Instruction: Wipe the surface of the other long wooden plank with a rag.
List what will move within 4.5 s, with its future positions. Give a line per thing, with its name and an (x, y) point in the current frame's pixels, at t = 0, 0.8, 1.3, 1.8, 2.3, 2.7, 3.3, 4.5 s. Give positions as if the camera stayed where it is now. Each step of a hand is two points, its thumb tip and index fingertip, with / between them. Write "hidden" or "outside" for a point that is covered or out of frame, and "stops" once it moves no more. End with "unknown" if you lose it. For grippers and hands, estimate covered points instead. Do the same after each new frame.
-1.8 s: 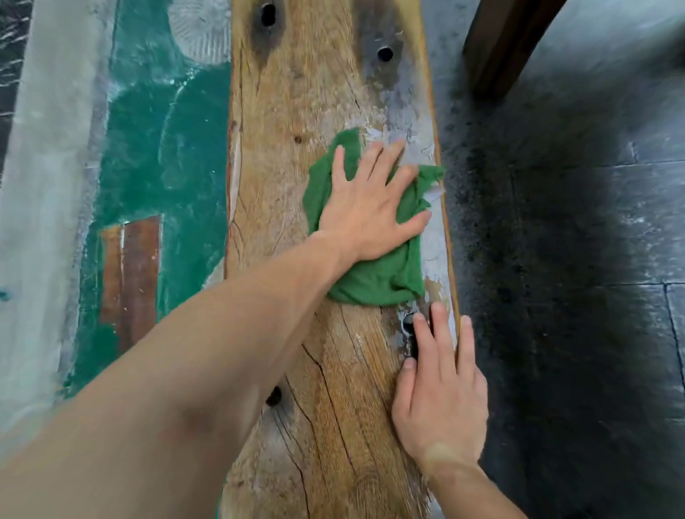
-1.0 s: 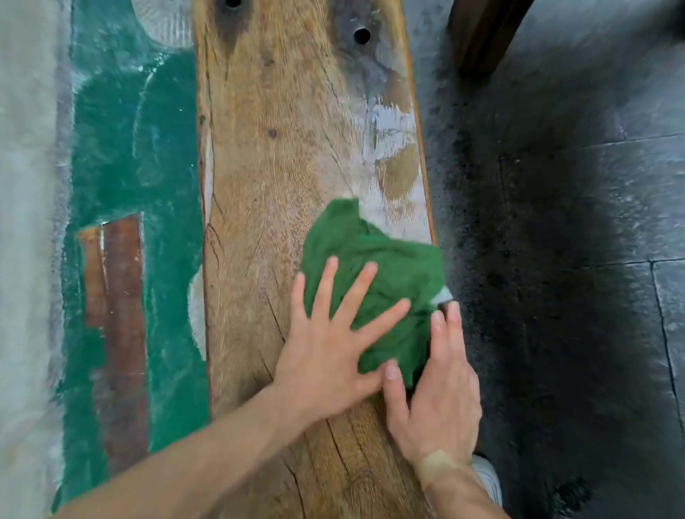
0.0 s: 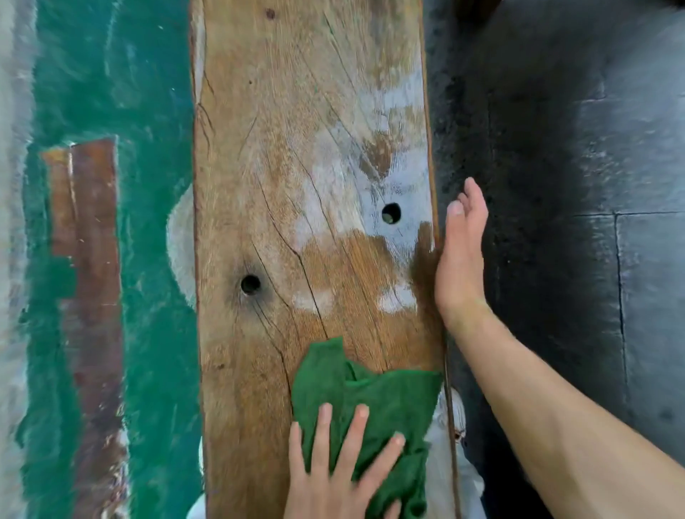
green rag: (366, 428) (286, 142) (250, 82) (287, 15) outside outside (375, 229) outside
left hand: (387, 482)/(384, 424) (342, 201)/(322, 144) (295, 87)/(268, 39) (299, 60)/outside outside outside (288, 200)/(330, 189) outside
right hand: (460, 201)/(474, 177) (372, 29)/outside (357, 37)/outside (357, 42)/outside (354, 44)/outside (382, 3)/outside outside outside

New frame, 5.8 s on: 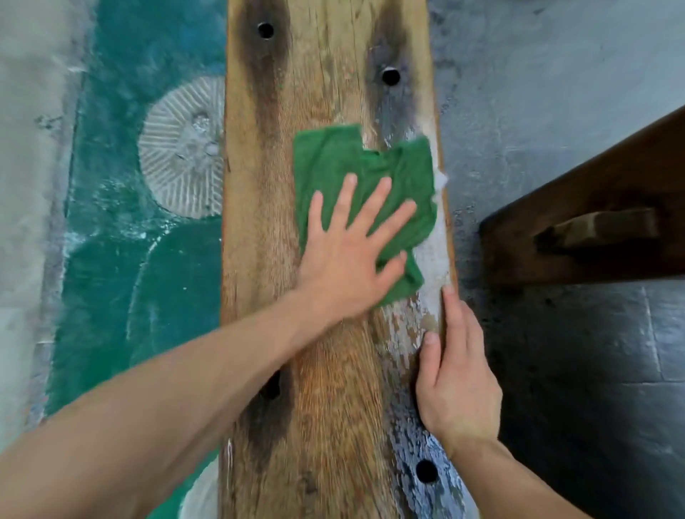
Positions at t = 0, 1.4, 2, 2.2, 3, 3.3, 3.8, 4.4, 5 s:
green rag: (366, 209) (414, 345) (410, 312) (390, 198) (274, 115) (331, 139) (381, 15) (374, 8) (286, 66)
left hand: (390, 279)/(396, 225) (439, 377)/(464, 325) (424, 365)/(453, 311) (433, 228)/(438, 173) (311, 99)/(294, 59) (350, 180)/(361, 133) (420, 72)/(421, 30) (418, 59)/(408, 24) (332, 75)/(313, 46)
right hand: (427, 338)/(440, 288) outside/(326, 492) (372, 515)/(328, 470) (365, 505)/(328, 455) (357, 264)/(363, 214) (362, 268)/(366, 216) (357, 267)/(360, 216) (356, 273)/(359, 216) (360, 267)/(361, 216)

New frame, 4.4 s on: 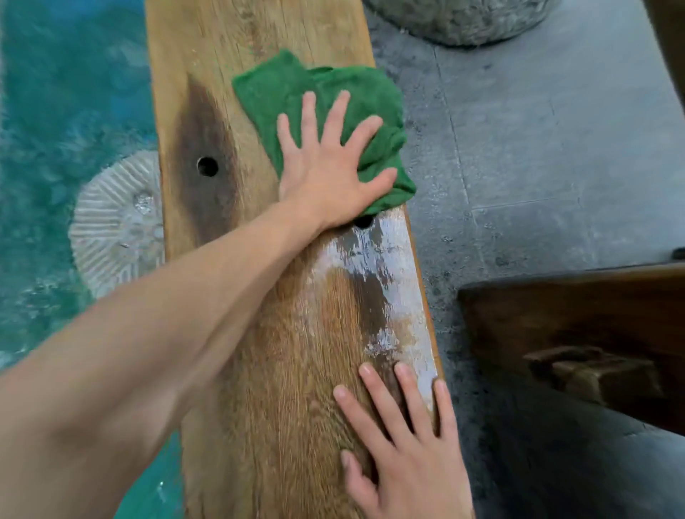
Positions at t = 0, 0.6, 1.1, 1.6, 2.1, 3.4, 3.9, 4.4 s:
green rag: (332, 134) (236, 205) (370, 390) (398, 465) (233, 243) outside (332, 200) (366, 385)
left hand: (388, 190)/(371, 143) (292, 216)/(265, 176) (432, 467)/(420, 394) (455, 480)/(437, 409) (287, 267)/(259, 216) outside (374, 245)/(377, 197) (399, 386)/(409, 344)
right hand: (346, 452)/(342, 385) (350, 447)/(344, 384) (373, 195)/(378, 166) (350, 145)/(356, 170) (317, 152)/(320, 115) (312, 161)/(322, 93) (375, 106)/(404, 69) (347, 139)/(354, 100)

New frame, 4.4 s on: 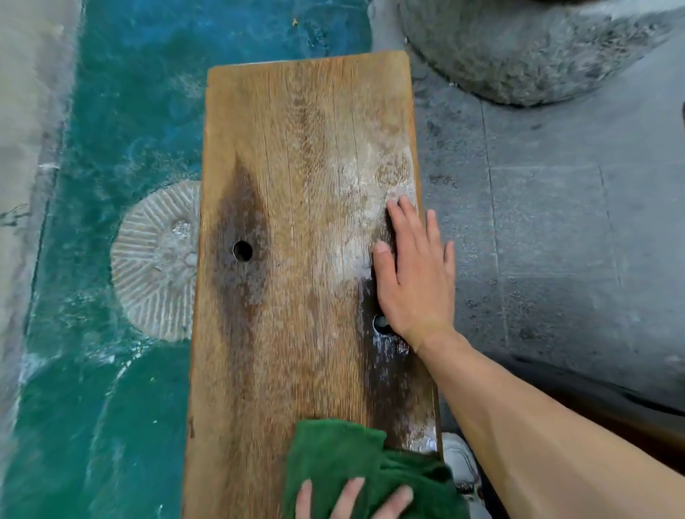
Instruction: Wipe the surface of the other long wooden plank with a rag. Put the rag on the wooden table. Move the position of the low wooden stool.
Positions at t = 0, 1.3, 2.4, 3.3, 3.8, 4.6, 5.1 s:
green rag: (369, 482) (385, 391) hidden hidden hidden hidden hidden
left hand: (403, 493)/(418, 450) (433, 478)/(433, 412) unknown
right hand: (381, 245)/(393, 203) (448, 279)/(421, 257) unknown

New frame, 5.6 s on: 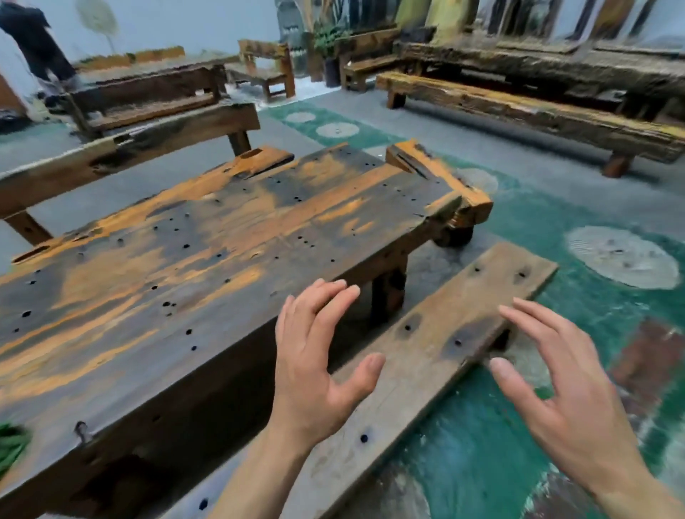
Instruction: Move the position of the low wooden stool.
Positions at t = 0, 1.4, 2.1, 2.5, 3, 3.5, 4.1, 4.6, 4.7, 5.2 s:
left hand: (388, 338)/(368, 285) outside/(681, 142) outside outside (681, 78)/(673, 66) (639, 63)/(632, 56) (570, 56)/(563, 56) (530, 51)/(523, 52) (523, 50)/(516, 51) (494, 51)/(487, 52)
right hand: (513, 359)/(509, 308) outside outside outside outside (674, 58)/(669, 57) (588, 51)/(583, 54) (541, 47)/(536, 47) (531, 46)/(527, 46) (490, 48)/(483, 48)

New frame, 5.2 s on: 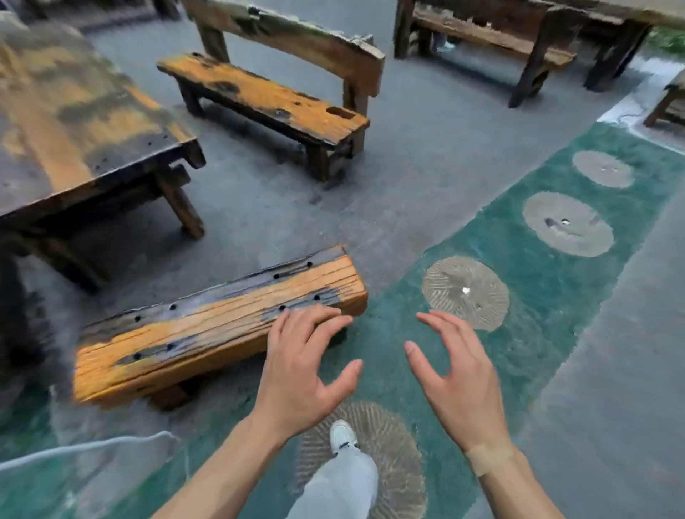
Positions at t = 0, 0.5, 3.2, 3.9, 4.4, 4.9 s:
low orange and black wooden stool: (219, 326) (219, 326) hidden (252, 283) (236, 282) (229, 294)
left hand: (352, 354)/(345, 318) (319, 255)/(304, 233) unknown
right hand: (402, 340)/(410, 312) (355, 232)/(358, 210) unknown

